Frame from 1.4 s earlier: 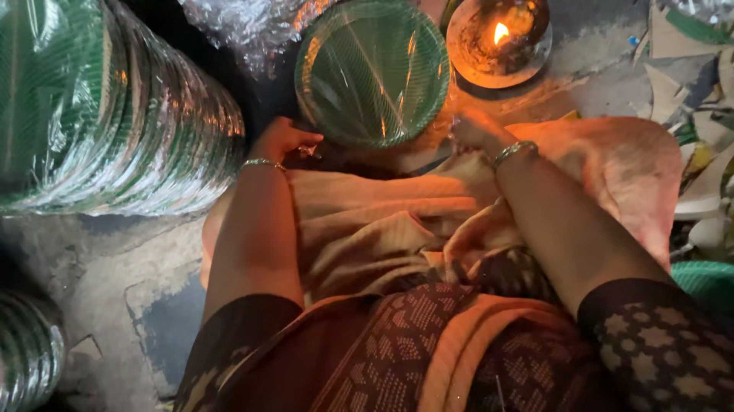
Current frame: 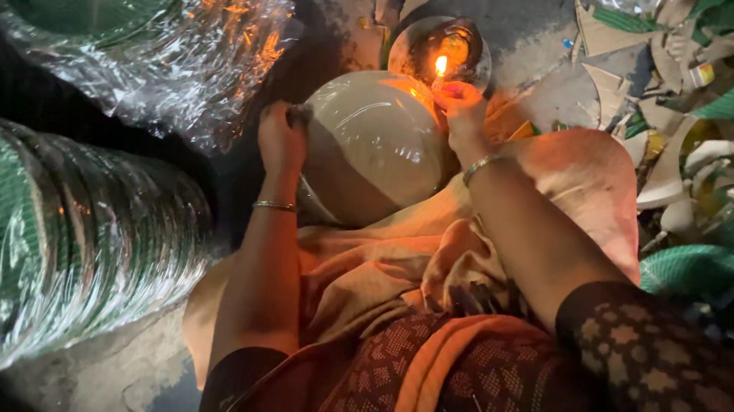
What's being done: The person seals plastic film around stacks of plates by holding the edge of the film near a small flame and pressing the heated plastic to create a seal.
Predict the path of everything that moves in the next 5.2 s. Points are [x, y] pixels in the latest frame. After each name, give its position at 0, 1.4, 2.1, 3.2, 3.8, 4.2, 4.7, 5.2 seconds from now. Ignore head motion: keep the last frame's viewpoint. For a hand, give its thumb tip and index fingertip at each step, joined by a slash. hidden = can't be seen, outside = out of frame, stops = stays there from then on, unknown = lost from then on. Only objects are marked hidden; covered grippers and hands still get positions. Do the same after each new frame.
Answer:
plastic-wrapped pack of green plates: [373, 147] [379, 148] [297, 137] outside stops
plastic-wrapped pack of green plates: [89, 14] [89, 14] [89, 14] [89, 14] [131, 20] [244, 119] [298, 137] [317, 143]
left hand: [298, 113]/[292, 112] [307, 127]/[309, 150] [250, 180]/[178, 152] [119, 115]/[38, 77] [48, 31]/[26, 10] unknown
right hand: [436, 93]/[443, 87] [440, 81]/[437, 87] [408, 103]/[374, 69] [209, 99]/[200, 76] [296, 62]/[289, 42] [352, 51]/[347, 50] [424, 161]/[424, 158] [370, 182]/[379, 184]

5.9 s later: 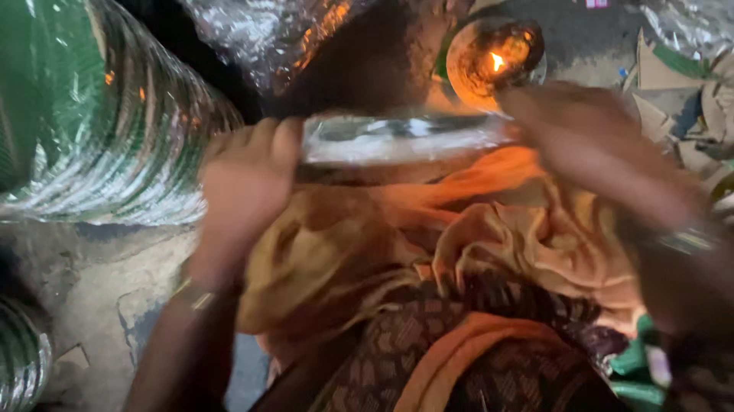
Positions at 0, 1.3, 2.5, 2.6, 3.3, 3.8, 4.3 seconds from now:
plastic-wrapped pack of green plates: [401, 135] [430, 127] [416, 123] [421, 117] [389, 113] [379, 60] [392, 76]
left hand: [286, 153]/[284, 137] [406, 43]/[400, 35] [314, 69]/[322, 83] [336, 98]/[336, 114] [332, 97]/[327, 80] [359, 144]/[358, 104] [323, 141]/[318, 137]
right hand: [535, 125]/[523, 111] [499, 86]/[508, 87] [469, 58]/[470, 55] [504, 65]/[502, 66] [478, 97]/[482, 94] [480, 73]/[470, 66] [454, 147]/[463, 154]

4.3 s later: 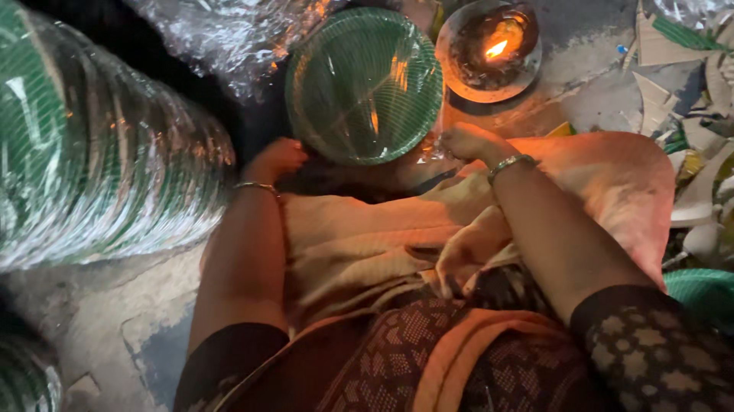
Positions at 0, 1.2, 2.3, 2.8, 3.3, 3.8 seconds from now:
plastic-wrapped pack of green plates: [365, 86] [380, 116] [374, 139] [398, 116] [368, 105] [33, 139]
left hand: [306, 160]/[301, 156] [308, 77]/[299, 71] [384, 84]/[381, 75] [318, 91]/[321, 114] [311, 90]/[293, 65] [103, 247]/outside
right hand: [437, 148]/[447, 153] [453, 72]/[451, 67] [404, 93]/[400, 86] [471, 65]/[470, 68] [461, 80]/[462, 75] [230, 32]/outside

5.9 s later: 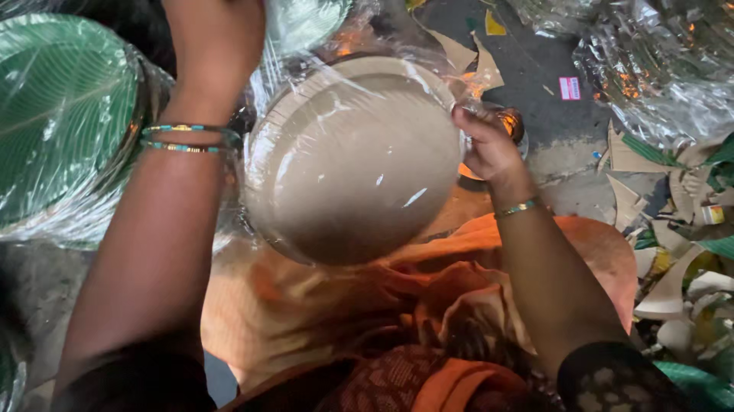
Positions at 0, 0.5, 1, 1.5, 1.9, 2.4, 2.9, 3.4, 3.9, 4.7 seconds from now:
plastic-wrapped pack of green plates: [356, 160] [388, 142] [392, 153] [403, 155] [462, 184] [393, 163] [429, 174] [401, 168] [390, 177] [422, 172]
right hand: [470, 103]/[454, 103] [479, 192]/[478, 189] [427, 203]/[431, 215] [484, 187]/[485, 184] [482, 143]/[478, 146] [451, 130]/[463, 130] [498, 148]/[509, 149] [450, 152]/[445, 141] [371, 137]/[375, 130] [499, 149]/[497, 152]

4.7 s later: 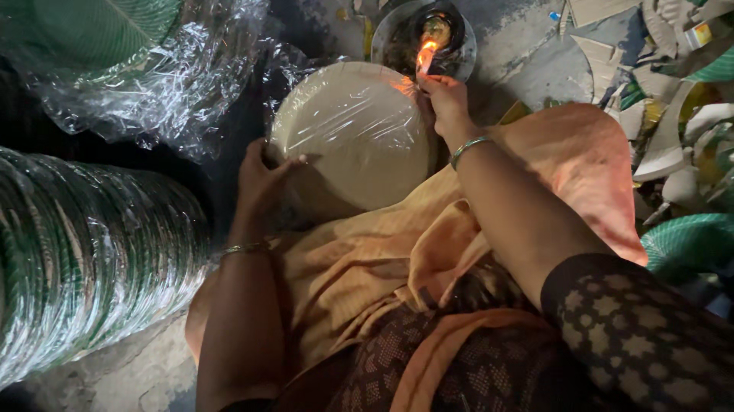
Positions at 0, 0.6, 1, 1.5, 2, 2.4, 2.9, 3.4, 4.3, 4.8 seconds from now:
plastic-wrapped pack of green plates: [351, 140] [283, 151] [314, 122] [318, 140] [239, 59] [317, 124] [351, 121] [297, 131] [326, 112] outside
left hand: [301, 160]/[275, 147] [265, 184]/[214, 150] [290, 196]/[261, 155] [258, 198]/[254, 195] [141, 104]/[140, 94] [238, 114]/[234, 110] [270, 103]/[271, 104] [281, 88]/[280, 78] [275, 116]/[257, 116] [102, 275]/outside
right hand: [419, 76]/[420, 79] [377, 119]/[379, 108] [391, 133]/[395, 135] [426, 157]/[434, 160] [384, 55]/[381, 65] [381, 66]/[380, 62] [414, 63]/[425, 57] [343, 80]/[337, 79] [408, 60]/[409, 61] [211, 75]/[196, 27]

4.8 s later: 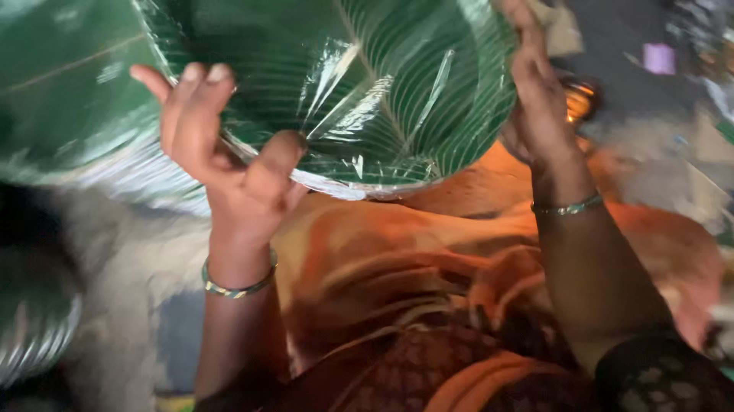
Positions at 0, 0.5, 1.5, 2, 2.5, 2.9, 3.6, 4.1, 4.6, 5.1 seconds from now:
plastic-wrapped pack of green plates: [338, 74] [7, 79] outside outside outside outside hidden hidden hidden hidden
plastic-wrapped pack of green plates: outside outside outside outside [412, 93] [435, 103] [434, 138] [462, 148] [476, 44] [472, 154]
left hand: [315, 161]/[262, 114] [92, 144]/outside outside outside unknown
right hand: [513, 56]/[503, 7] [204, 54]/outside [467, 75]/[459, 66] [415, 94]/[426, 56] [550, 67]/[536, 72] [566, 138]/[565, 134] [456, 200]/[453, 209] [562, 199]/[560, 193] [546, 121]/[536, 122] [544, 128]/[553, 126]

